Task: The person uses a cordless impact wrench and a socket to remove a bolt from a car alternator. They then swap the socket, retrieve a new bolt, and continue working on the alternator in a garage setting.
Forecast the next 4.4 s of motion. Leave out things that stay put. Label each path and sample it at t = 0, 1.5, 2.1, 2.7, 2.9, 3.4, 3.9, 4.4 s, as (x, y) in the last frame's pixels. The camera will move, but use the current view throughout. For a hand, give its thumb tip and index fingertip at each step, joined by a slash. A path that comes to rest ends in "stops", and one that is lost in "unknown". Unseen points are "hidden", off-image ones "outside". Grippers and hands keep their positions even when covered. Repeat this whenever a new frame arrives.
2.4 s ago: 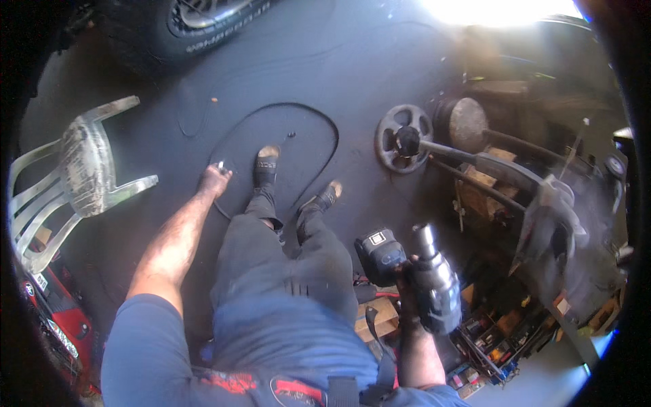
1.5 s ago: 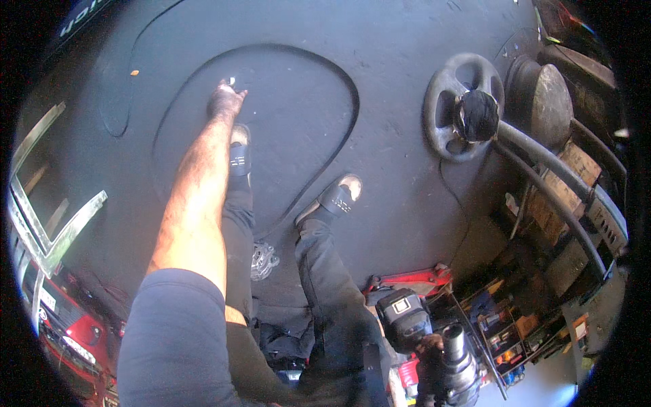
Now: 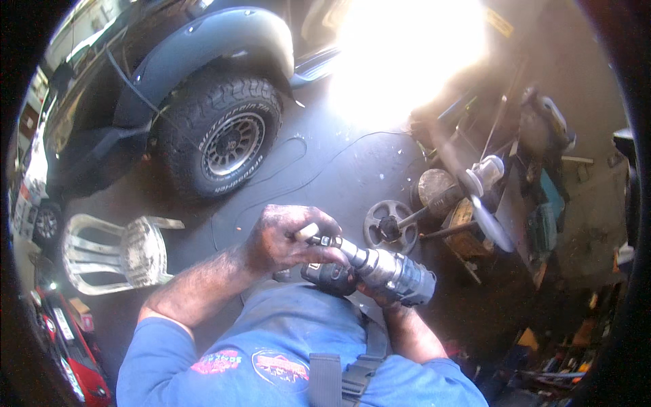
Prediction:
cordless impact wrench: (392, 275) (233, 403) (239, 372) hidden hidden hidden hidden hidden
metal combination spanner: (304, 234) (256, 299) (293, 318) stops
small metal socket bit: (328, 241) (276, 321) (290, 322) stops
black power tool battery: (330, 277) (236, 378) (232, 343) hidden hidden hidden hidden hidden
left hand: (338, 263)/(332, 234) (266, 313)/(270, 311) (289, 326)/(291, 322) stops
right hand: (351, 284)/(358, 265) (225, 389)/(238, 398) (232, 358)/(236, 364) unknown

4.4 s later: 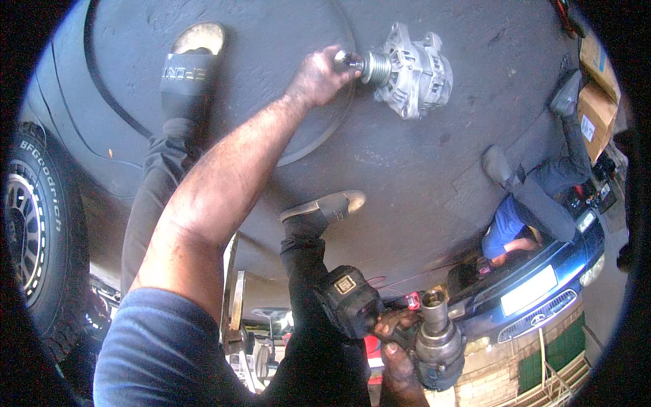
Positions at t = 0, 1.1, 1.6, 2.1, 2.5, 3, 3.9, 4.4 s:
cordless impact wrench: hidden hidden hidden (427, 345) (427, 345) (425, 343) outside hidden
black power tool battery: hidden hidden hidden (341, 299) (340, 298) (337, 295) outside hidden

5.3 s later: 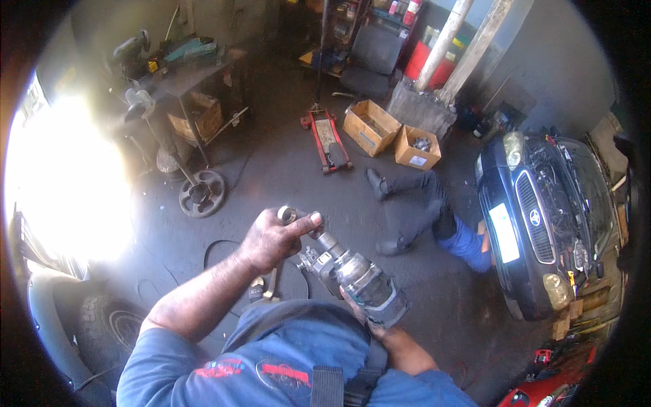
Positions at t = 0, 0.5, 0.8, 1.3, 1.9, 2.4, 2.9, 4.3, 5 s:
cordless impact wrench: (364, 285) (382, 268) (381, 263) (374, 271) (364, 283) (367, 288) (363, 290) (373, 286) (375, 285)
metal combination spanner: (280, 249) (296, 238) (278, 262) hidden hidden hidden hidden hidden (249, 264)
small metal socket bit: (314, 230) (337, 211) (335, 208) (321, 213) (302, 233) (298, 236) (297, 241) (297, 232) (298, 233)
black power tool battery: (323, 269) (322, 270) (319, 269) (323, 269) (323, 272) (323, 275) hidden (328, 286) (330, 282)
left hand: (318, 216)/(311, 233) (335, 218)/(341, 212) (314, 209)/(322, 205) (319, 225)/(322, 201) (303, 246)/(298, 257) (297, 255)/(292, 256) (298, 262)/(291, 263) (298, 250)/(293, 255) (295, 230)/(301, 242)
right hand: (340, 290)/(344, 274) (348, 279)/(353, 254) (348, 276)/(350, 251) (345, 279)/(352, 259) (342, 289)/(343, 270) (340, 293)/(342, 277) (342, 295)/(343, 281) (343, 298)/(343, 281) (350, 293)/(352, 275)

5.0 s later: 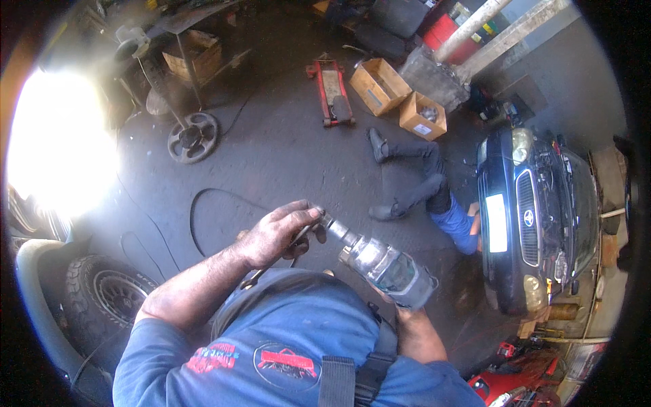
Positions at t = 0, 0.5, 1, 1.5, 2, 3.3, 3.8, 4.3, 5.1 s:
cordless impact wrench: (388, 271) (388, 262) (379, 243) (351, 266) (345, 268) (348, 279) (334, 142) (353, 31) outside
metal combination spanner: (273, 259) (259, 232) (241, 242) (264, 225) (278, 241) stops
small metal socket bit: (323, 217) (277, 193) (250, 210) (275, 214) (288, 216) hidden hidden hidden hidden
black power tool battery: (339, 259) (341, 257) (343, 259) (331, 274) (330, 279) (323, 280) (283, 154) (317, 55) outside
left hand: (318, 211)/(318, 220) (288, 193)/(290, 205) (256, 214)/(252, 216) (271, 225)/(263, 224) (298, 237)/(290, 242) (321, 268)/(319, 272) (291, 134)/(274, 137) (317, 39)/(304, 56) outside
right hand: (361, 276)/(366, 258) (358, 274)/(364, 249) (357, 255)/(359, 242) (331, 263)/(337, 257) (332, 261)/(333, 259) (348, 273)/(358, 266) (335, 141)/(348, 133) (357, 35)/(357, 26) outside

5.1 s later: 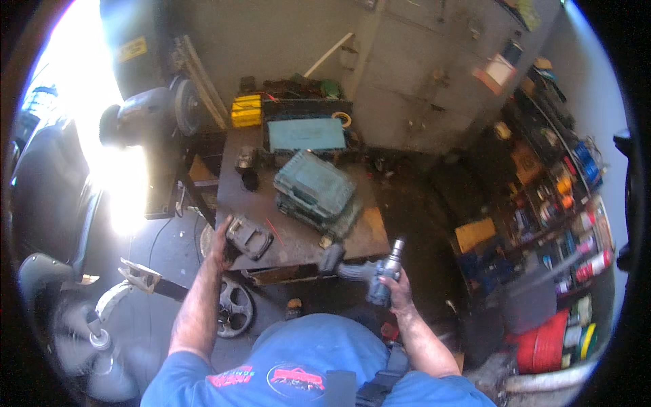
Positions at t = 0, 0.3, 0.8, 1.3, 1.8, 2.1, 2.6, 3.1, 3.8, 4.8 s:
cordless impact wrench: (374, 277) (388, 217) (327, 173) (333, 172) (331, 171) (331, 171) (331, 171) (351, 146) (365, 143) (365, 143)
black power tool battery: (249, 238) (244, 282) (296, 287) (290, 280) (292, 220) (288, 247) (301, 178) (314, 186) stops
black power tool battery: hidden hidden hidden hidden hidden hidden (314, 73) (348, 97) (375, 126) (287, 171)
black battery charger: hidden (298, 85) (298, 85) (298, 85) (298, 85) (291, 80) (303, 66) (340, 95) (383, 154) (435, 218)
left hand: (228, 217)/(242, 222) (220, 267)/(239, 260) (289, 284)/(294, 271) (280, 278)/(283, 269) (288, 196)/(280, 205) (279, 219)/(278, 242) (325, 137)/(309, 143) (351, 141)/(345, 139) (382, 147)/(366, 152) (434, 230)/(408, 215)
right hand: (380, 279)/(386, 264) (393, 218)/(388, 214) (329, 167)/(326, 173) (339, 168)/(351, 174) (312, 96)/(316, 83) (292, 94)/(294, 76) (315, 62)/(304, 70) (343, 83)/(336, 95) (389, 136)/(366, 122) (293, 156)/(290, 168)

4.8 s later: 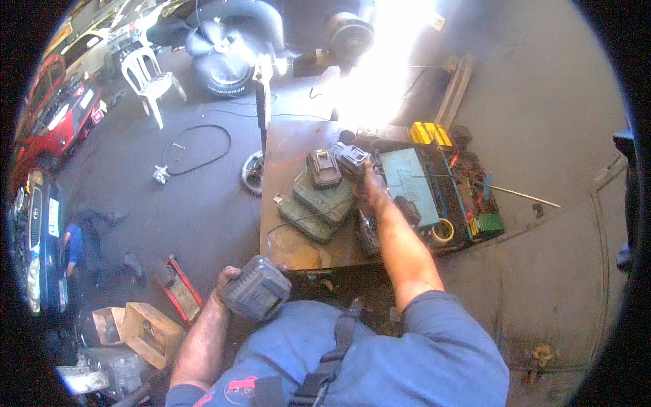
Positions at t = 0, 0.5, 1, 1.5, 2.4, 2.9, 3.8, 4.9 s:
black power tool battery: (323, 168) (318, 163) (342, 195) (344, 294) (309, 251) (311, 252) (306, 247) (542, 111)
black battery charger: (255, 289) (279, 246) (279, 219) (277, 242) (277, 219) (264, 208) (250, 215) (553, 128)
left hand: (233, 267)/(279, 267) (261, 225)/(291, 227) (279, 201)/(307, 216) (291, 232)/(315, 237) (288, 196)/(315, 212) (286, 192)/(313, 207) (264, 222)/(299, 204) (333, 201)/(326, 182)
right hand: (366, 159)/(361, 168) (308, 177)/(331, 147) (356, 202)/(383, 181) (370, 311)/(363, 291) (294, 290)/(336, 263) (293, 292)/(335, 267) (279, 268)/(342, 237) (532, 134)/(567, 133)

